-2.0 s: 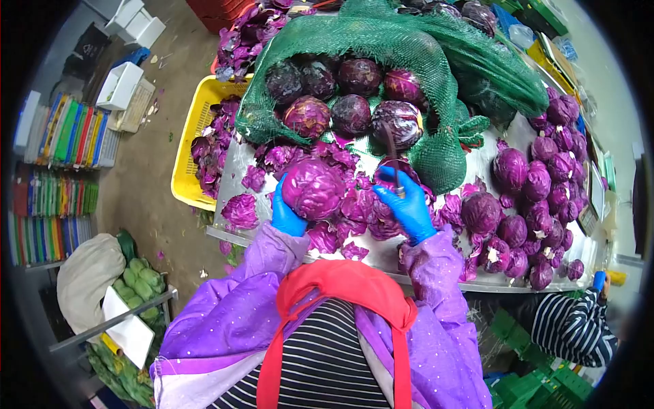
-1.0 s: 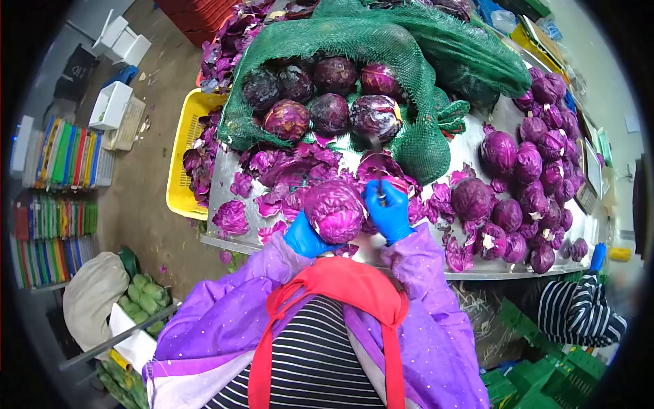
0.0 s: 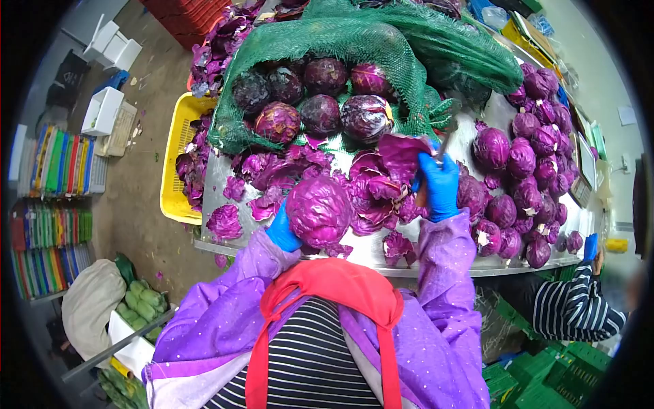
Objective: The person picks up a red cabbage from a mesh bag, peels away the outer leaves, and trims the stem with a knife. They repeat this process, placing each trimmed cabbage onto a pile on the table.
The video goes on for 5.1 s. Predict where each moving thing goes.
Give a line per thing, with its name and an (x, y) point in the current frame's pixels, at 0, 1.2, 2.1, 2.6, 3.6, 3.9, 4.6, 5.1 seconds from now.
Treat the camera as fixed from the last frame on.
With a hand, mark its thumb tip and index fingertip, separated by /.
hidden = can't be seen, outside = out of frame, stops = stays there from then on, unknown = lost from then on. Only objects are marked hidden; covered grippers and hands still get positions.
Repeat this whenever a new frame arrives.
knife with wooden handle: (441, 150) (377, 209) (384, 166) (390, 172) (500, 198) (507, 256) (558, 215) (510, 247)
red cabbage: (318, 211) (303, 179) (327, 174) (330, 170) (478, 154) (558, 157) (563, 168) (564, 149)
left hand: (303, 188)/(325, 183) (277, 170)/(293, 160) (321, 170)/(308, 148) (314, 159)/(310, 144) (477, 134)/(474, 127) (561, 146)/(557, 135) (566, 155)/(559, 146) (564, 162)/(562, 156)
right hand: (418, 157)/(417, 143) (356, 240)/(355, 230) (359, 180)/(367, 172) (365, 194)/(369, 185) (483, 215)/(487, 207) (493, 260)/(495, 258) (550, 211)/(550, 209) (502, 250)/(498, 243)

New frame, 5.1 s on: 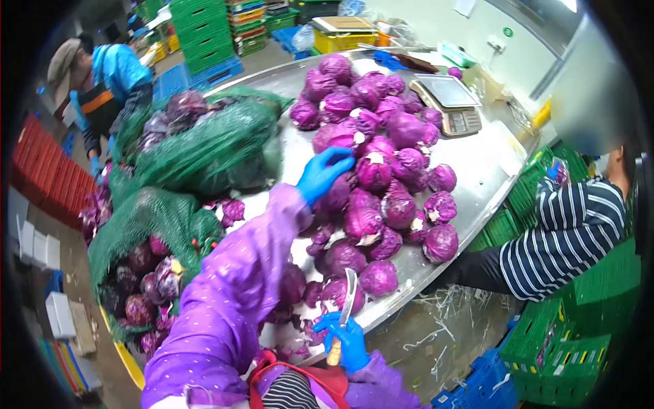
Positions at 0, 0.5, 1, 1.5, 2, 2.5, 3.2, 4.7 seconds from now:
knife with wooden handle: (345, 310) (210, 348) (218, 335) (206, 319) (198, 320) (194, 349) (211, 351) (170, 346)
red cabbage: (171, 278) (171, 278) (171, 278) (173, 279) (181, 331) (197, 354) (195, 348) (187, 354)
heap of loose cabbage leaves: hidden (173, 342) (142, 356) stops
left hand: (350, 161)/(351, 152) (217, 359)/(196, 341) (156, 377)/(145, 357) (160, 277)/(150, 255) (176, 345)/(159, 324) (201, 372)/(171, 349) (195, 361)/(169, 338) (181, 365)/(163, 350)
right hand: (330, 323)/(325, 318) (210, 371)/(207, 361) (213, 349)/(214, 340) (204, 337)/(204, 330) (192, 334)/(196, 321) (187, 353)/(191, 347) (216, 361)/(219, 357) (173, 352)/(174, 337)

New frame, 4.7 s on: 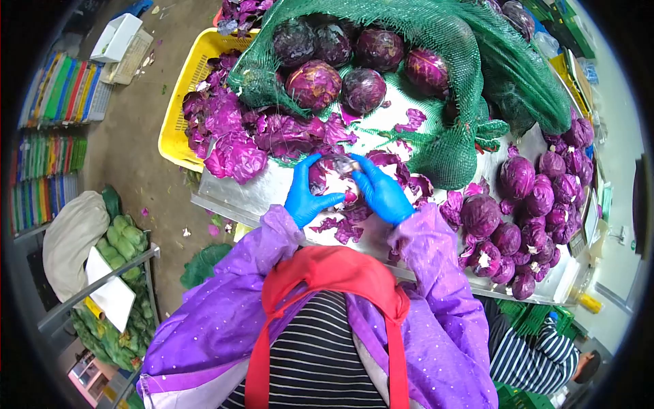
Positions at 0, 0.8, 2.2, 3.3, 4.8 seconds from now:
knife with wooden handle: (345, 165) (390, 168) (386, 179) (398, 187) (383, 159)
red cabbage: (333, 181) (339, 180) (344, 182) (340, 181) (363, 177)
left hand: (344, 199)/(317, 156) (353, 197)/(318, 161) (351, 209)/(334, 162) (352, 203)/(322, 158) (376, 195)/(361, 146)
right hand: (354, 178)/(359, 159) (384, 174)/(384, 166) (378, 183)/(382, 175) (398, 189)/(395, 185) (389, 171)/(392, 162)

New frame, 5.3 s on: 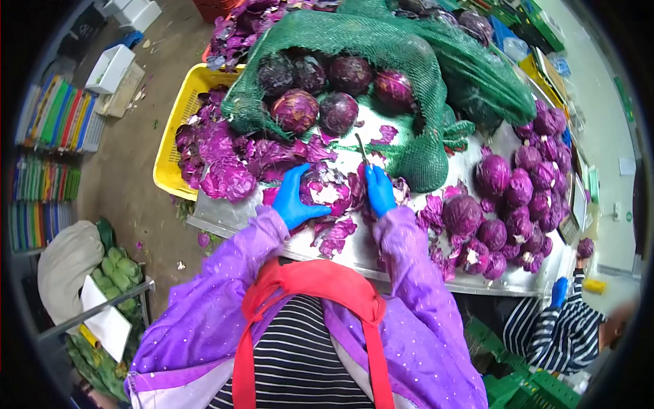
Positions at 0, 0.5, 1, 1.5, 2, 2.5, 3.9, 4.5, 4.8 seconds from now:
knife with wooden handle: (364, 158) (359, 173) (371, 179) (331, 173) (360, 171) (337, 207) (362, 164) (341, 203) (362, 195)
red cabbage: (325, 190) (327, 189) (321, 188) (321, 192) (314, 200) (307, 206) (313, 204) (318, 203) (312, 204)
left hand: (328, 212)/(307, 165) (341, 201)/(308, 163) (330, 201)/(307, 156) (338, 208)/(308, 170) (323, 220)/(311, 172) (318, 209)/(303, 177) (322, 228)/(308, 183) (327, 224)/(303, 182) (322, 222)/(299, 181)
right hand: (368, 168)/(366, 164) (345, 187)/(359, 174) (358, 183)/(371, 169) (336, 187)/(339, 173) (352, 176)/(356, 171) (330, 216)/(339, 194) (357, 169)/(359, 165) (335, 217)/(342, 206) (351, 212)/(351, 207)

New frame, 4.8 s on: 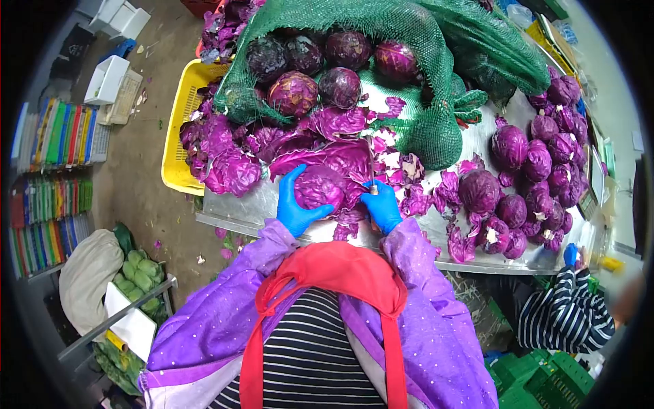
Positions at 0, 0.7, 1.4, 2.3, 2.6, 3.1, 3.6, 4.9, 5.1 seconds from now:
knife with wooden handle: (372, 176) (343, 155) (327, 148) (415, 145) (448, 166) (429, 151) (443, 167) (515, 267) (519, 259)
red cabbage: (319, 190) (308, 168) (290, 155) (328, 142) (359, 146) (349, 149) (357, 159) (565, 160) (556, 154)
left hand: (331, 208)/(303, 168) (273, 164)/(301, 149) (248, 155)/(276, 138) (346, 166)/(300, 105) (392, 175)/(360, 111) (355, 159)/(363, 124) (353, 143)/(376, 145) (590, 194)/(598, 164) (582, 187)/(592, 165)
right hand: (362, 195)/(361, 189) (333, 171)/(345, 141) (330, 178)/(335, 166) (387, 168)/(397, 137) (418, 179)/(424, 155) (403, 176)/(416, 148) (416, 196)/(416, 193) (505, 263)/(505, 257) (509, 256)/(508, 249)

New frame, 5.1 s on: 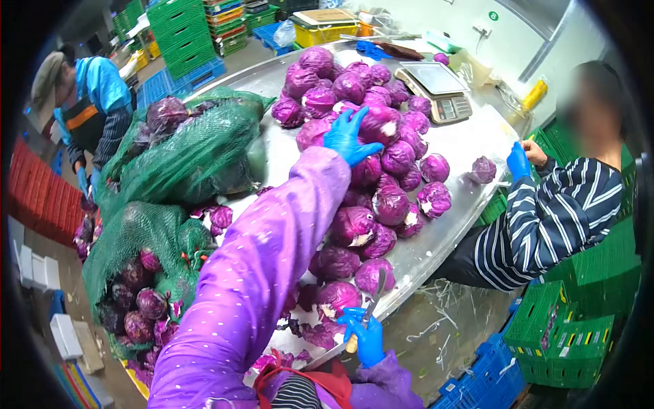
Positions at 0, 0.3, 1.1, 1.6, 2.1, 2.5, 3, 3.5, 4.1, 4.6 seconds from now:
knife with wooden handle: (372, 305) (329, 309) (210, 354) (209, 288) (226, 298) (150, 294) (183, 337) (194, 357) (204, 338) (182, 348)
dark red cabbage: hidden hidden hidden hidden (136, 333) (136, 333) (150, 381) (145, 369) (143, 361) (148, 381)
heap of loose cabbage leaves: (171, 356) (171, 356) (172, 362) (127, 367) stops
left hand: (379, 146)/(364, 109) (221, 292)/(211, 277) (169, 398)/(163, 386) (130, 341)/(122, 332) (205, 338)/(200, 320) (178, 347)/(186, 338) (175, 373)/(166, 364) (182, 365)/(158, 349) (182, 360)/(159, 342) (182, 374)/(162, 364)
right hand: (348, 320)/(347, 311) (309, 324)/(306, 313) (205, 361)/(205, 354) (204, 308)/(208, 298) (223, 301)/(219, 303) (154, 313)/(155, 300) (188, 353)/(192, 350) (200, 368)/(202, 361) (210, 348)/(211, 340) (185, 354)/(184, 339)

